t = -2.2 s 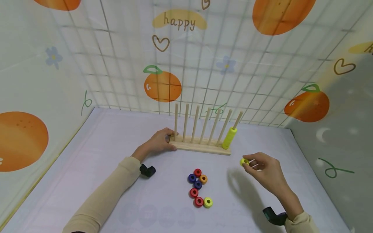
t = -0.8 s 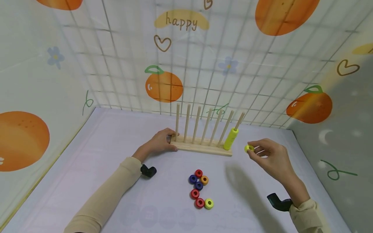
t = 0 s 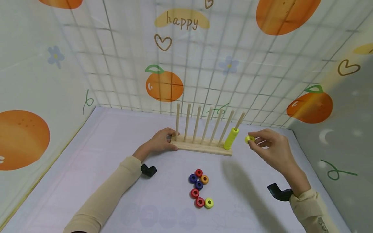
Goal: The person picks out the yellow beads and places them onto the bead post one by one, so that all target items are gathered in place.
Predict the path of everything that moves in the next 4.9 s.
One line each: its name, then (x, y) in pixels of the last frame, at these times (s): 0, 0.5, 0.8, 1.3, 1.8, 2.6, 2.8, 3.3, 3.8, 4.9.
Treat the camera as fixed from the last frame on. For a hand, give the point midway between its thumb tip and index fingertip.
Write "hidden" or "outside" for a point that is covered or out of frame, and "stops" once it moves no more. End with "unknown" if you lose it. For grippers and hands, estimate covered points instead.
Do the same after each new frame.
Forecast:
yellow ring bead: (249, 139) (251, 134) (251, 129) (251, 120) (248, 113) (236, 126) stops
right hand: (247, 139) (249, 133) (250, 129) (250, 119) (247, 113) (245, 112) (247, 115) (245, 138) (233, 171) (219, 190)

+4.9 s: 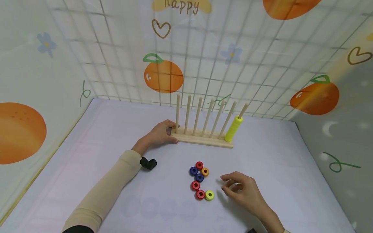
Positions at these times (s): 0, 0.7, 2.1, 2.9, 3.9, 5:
yellow ring bead: (209, 195) (210, 196) (215, 193) (229, 183) (245, 156) (256, 124)
right hand: (220, 184) (207, 191) (210, 194) (225, 183) (241, 156) (252, 123)

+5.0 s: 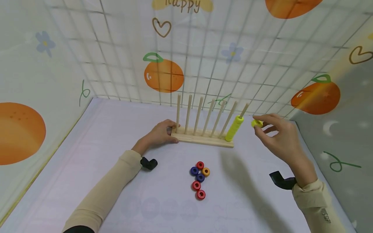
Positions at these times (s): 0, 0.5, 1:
yellow ring bead: (257, 124) (254, 111) (251, 105)
right hand: (254, 123) (251, 111) (247, 104)

